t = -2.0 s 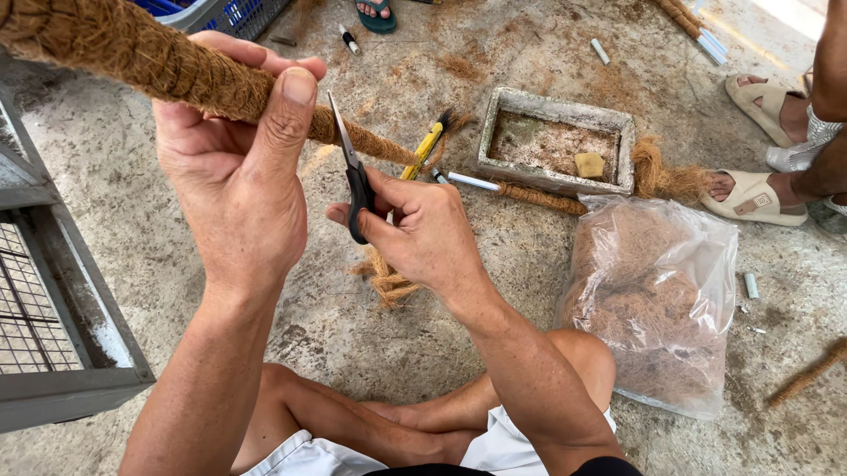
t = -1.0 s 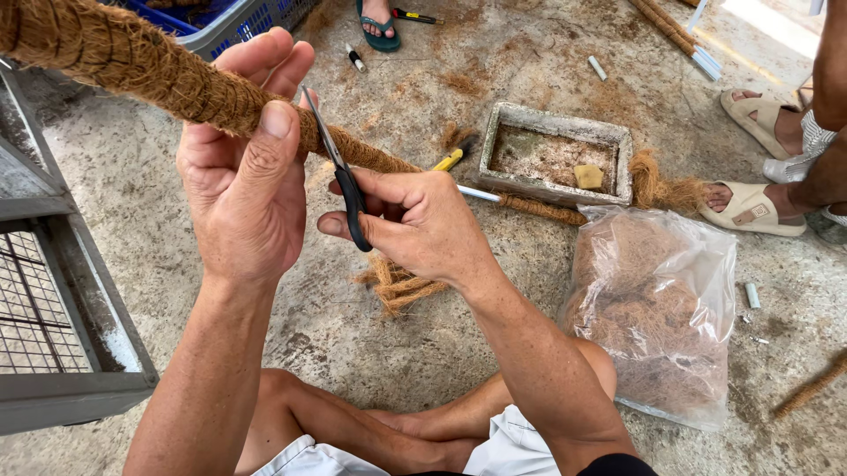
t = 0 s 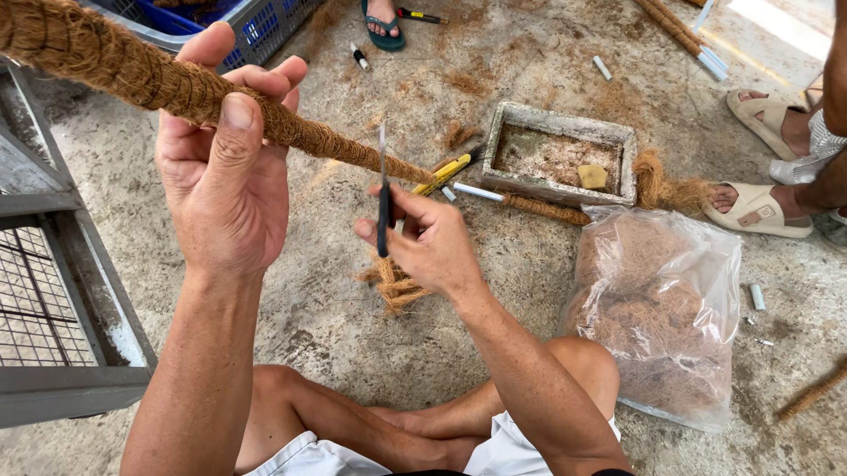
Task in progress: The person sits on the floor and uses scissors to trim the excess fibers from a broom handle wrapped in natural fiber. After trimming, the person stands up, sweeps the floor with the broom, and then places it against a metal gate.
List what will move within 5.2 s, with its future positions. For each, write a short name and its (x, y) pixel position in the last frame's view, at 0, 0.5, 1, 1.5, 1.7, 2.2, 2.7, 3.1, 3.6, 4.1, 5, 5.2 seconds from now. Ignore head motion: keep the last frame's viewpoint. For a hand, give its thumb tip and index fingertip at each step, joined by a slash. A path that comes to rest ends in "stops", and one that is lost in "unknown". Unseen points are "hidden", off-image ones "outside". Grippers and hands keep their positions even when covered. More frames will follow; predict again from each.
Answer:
yellow broom with fiber-wrapped handle: (302, 135) (298, 148) (298, 154) (295, 160) (290, 164) (289, 181) (290, 191) (268, 156) (287, 108) (278, 120) (302, 70) (307, 58)
black-handled scissors: (384, 192) (369, 206) (372, 205) (375, 210) (367, 214) (357, 234) (377, 219) (396, 237) (404, 222) (386, 194) (434, 269) (457, 295)
left hand: (238, 113)/(223, 56) (235, 137)/(220, 76) (230, 147)/(219, 84) (217, 159)/(200, 96) (199, 166)/(183, 112) (174, 196)/(167, 146) (136, 220)/(144, 170) (45, 143)/(63, 93) (8, 35)/(35, 25) outside/(53, 19) outside outside
right hand: (356, 229)/(367, 195) (351, 240)/(354, 224) (361, 239)/(360, 223) (363, 248)/(363, 231) (356, 260)/(364, 234) (351, 262)/(353, 236) (356, 246)/(363, 231) (379, 262)/(383, 244) (386, 244)/(398, 232) (366, 214)/(370, 201) (420, 285)/(421, 272) (442, 304)/(443, 295)

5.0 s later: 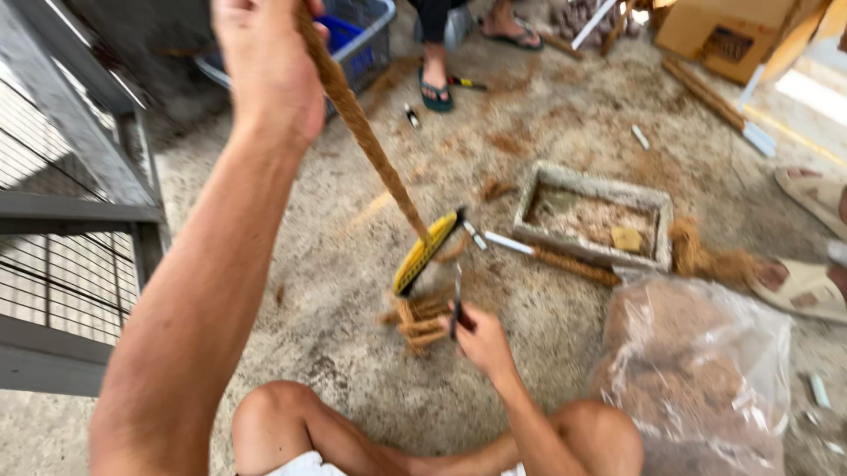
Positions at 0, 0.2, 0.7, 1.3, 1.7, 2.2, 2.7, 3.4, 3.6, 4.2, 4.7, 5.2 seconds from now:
yellow broom with fiber-wrapped handle: (355, 119) (361, 109) (376, 112) (348, 134) (304, 135) (232, 142) (244, 171) (265, 158) (293, 155) (546, 284) (530, 286) (445, 296)
black-handled scissors: (457, 304) (479, 332) (475, 333) (473, 343) (469, 350) (485, 300) (436, 202) (450, 168) stops
left hand: outside outside (405, 108)/(374, 66) (375, 167)/(364, 141) (336, 164)/(326, 145) (259, 158)/(227, 132) (274, 188)/(252, 168) (295, 184)/(268, 159) (317, 188)/(295, 161) (462, 280)/(484, 263) (433, 292)/(425, 280) (374, 283)/(384, 289)
right hand: (443, 319)/(446, 307) (464, 342)/(467, 334) (464, 346)/(465, 337) (462, 356)/(480, 353) (467, 366)/(481, 362) (484, 315)/(493, 313) (436, 211)/(442, 210) (436, 227)/(436, 223) (448, 295)/(448, 293) (524, 295)/(523, 279) (535, 278)/(521, 276) (481, 290)/(473, 288)

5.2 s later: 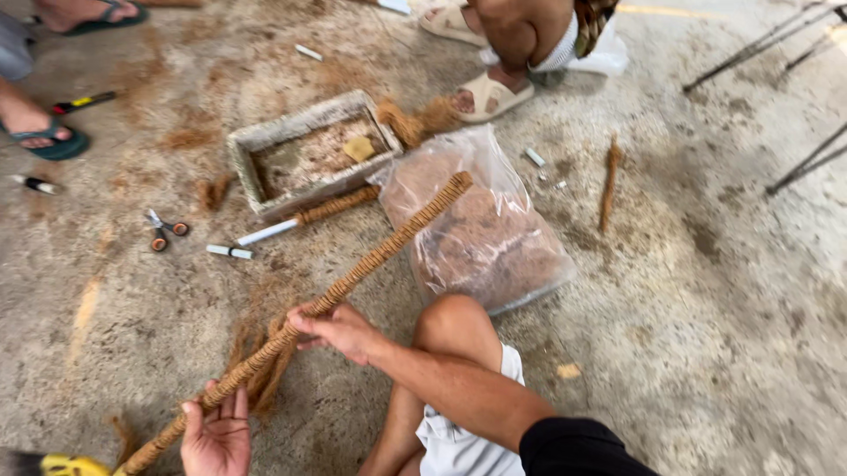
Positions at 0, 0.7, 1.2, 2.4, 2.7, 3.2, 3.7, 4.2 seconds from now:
yellow broom with fiber-wrapped handle: (271, 348) (276, 333) (229, 363) (239, 367) (232, 386) (236, 382) (191, 353) (230, 322)
left hand: (181, 402)/(199, 398) (156, 412)/(176, 414) (131, 440)/(156, 422) (190, 427)/(206, 418) (200, 431)/(211, 433) (228, 421)/(207, 399) (161, 412)/(155, 384) (164, 377)/(161, 353)
right hand: (298, 318)/(290, 319) (364, 248)/(362, 242) (433, 215)/(436, 205) (469, 265)/(472, 247) (452, 258)/(465, 235) (369, 301)/(368, 284) (361, 312)/(363, 301) (309, 335)/(303, 298)

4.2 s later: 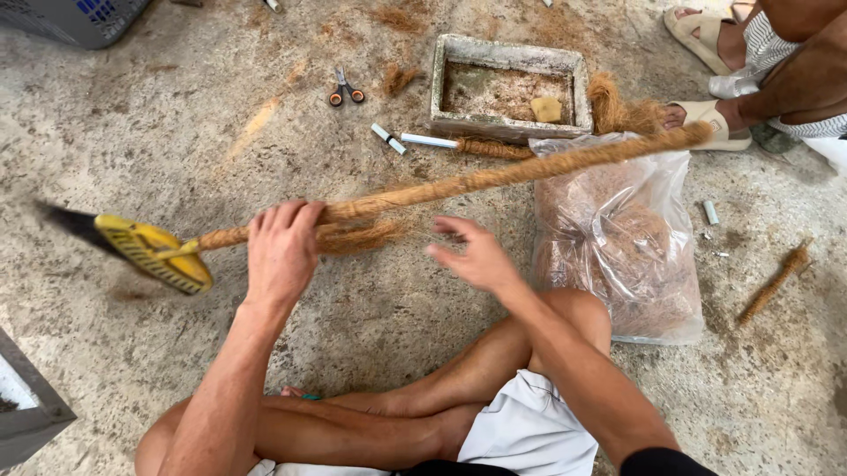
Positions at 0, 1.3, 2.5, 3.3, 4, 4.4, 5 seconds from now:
yellow broom with fiber-wrapped handle: (377, 204) (402, 177) (318, 135) (307, 138) (322, 120) (345, 132) (431, 130)
small strand of coconut fiber: hidden (442, 219) (473, 221) stops
left hand: (311, 221)/(318, 200) (324, 222)/(323, 193) (286, 211)/(272, 187) (294, 220)/(266, 194) (290, 222)/(263, 194) (286, 231)/(263, 205) (313, 234)/(304, 226)
right hand: (429, 251)/(434, 217) (440, 187)/(439, 175) (257, 195)/(260, 179) outside (260, 123)/(263, 135) (274, 225)/(266, 210) (421, 79)/(418, 79)

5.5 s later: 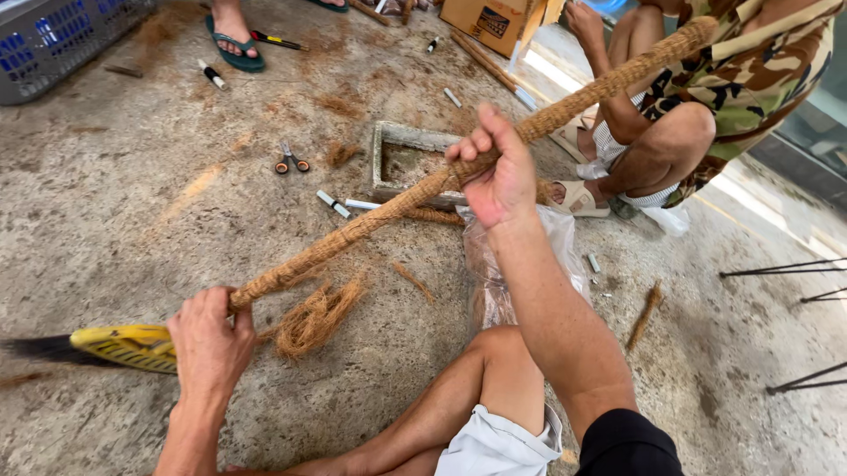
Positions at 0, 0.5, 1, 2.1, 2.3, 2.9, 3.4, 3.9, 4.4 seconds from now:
yellow broom with fiber-wrapped handle: (390, 212) (388, 234) (406, 244) (363, 276) (337, 250) (323, 234) (372, 303) (449, 473) outside
left hand: (243, 306)/(234, 297) (238, 313)/(225, 304) (229, 299)/(220, 297) (195, 281)/(191, 269) (206, 247)/(209, 239) (130, 222)/(145, 248) (122, 145)/(173, 193) (176, 159)/(132, 121) outside/(125, 426)
right hand: (487, 111)/(484, 109) (650, 76)/(648, 90) (646, 178)/(687, 148) (537, 301)/(528, 266) (504, 296)/(480, 260) (463, 279)/(470, 286) (637, 314)/(660, 313) outside unknown

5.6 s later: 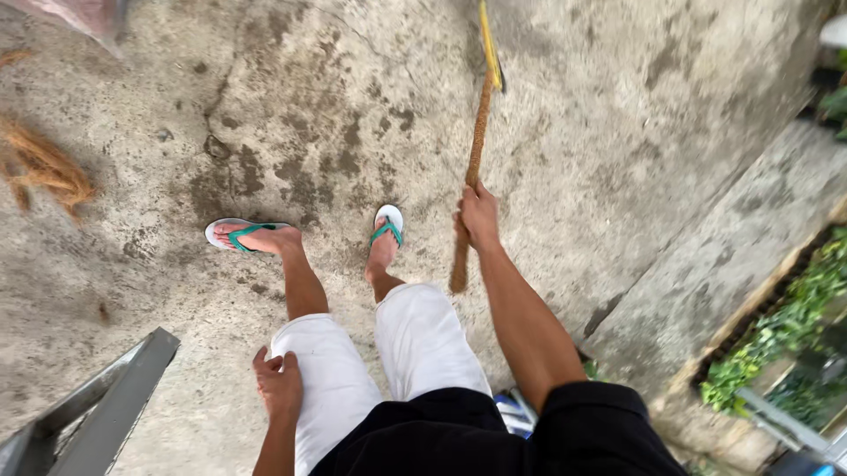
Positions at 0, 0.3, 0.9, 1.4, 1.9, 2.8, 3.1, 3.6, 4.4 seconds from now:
yellow broom with fiber-wrapped handle: (476, 145) (389, 207) (526, 188) (612, 191) (563, 168) (550, 164) (515, 173) (361, 285) (368, 302)
left hand: (290, 350)/(258, 346) (321, 330)/(294, 321) (329, 333)/(309, 324) (365, 306)/(345, 297) (399, 284)/(379, 279) (428, 255)/(413, 245) (342, 297)/(328, 290) (261, 386)/(253, 375) (272, 448)/(264, 436)
right hand: (465, 185)/(462, 183) (373, 240)/(368, 247) (508, 219)/(505, 219) (600, 223)/(602, 213) (570, 235)/(564, 225) (547, 233)/(544, 226) (502, 204)/(502, 203) (372, 357)/(384, 325) (409, 386)/(411, 349)

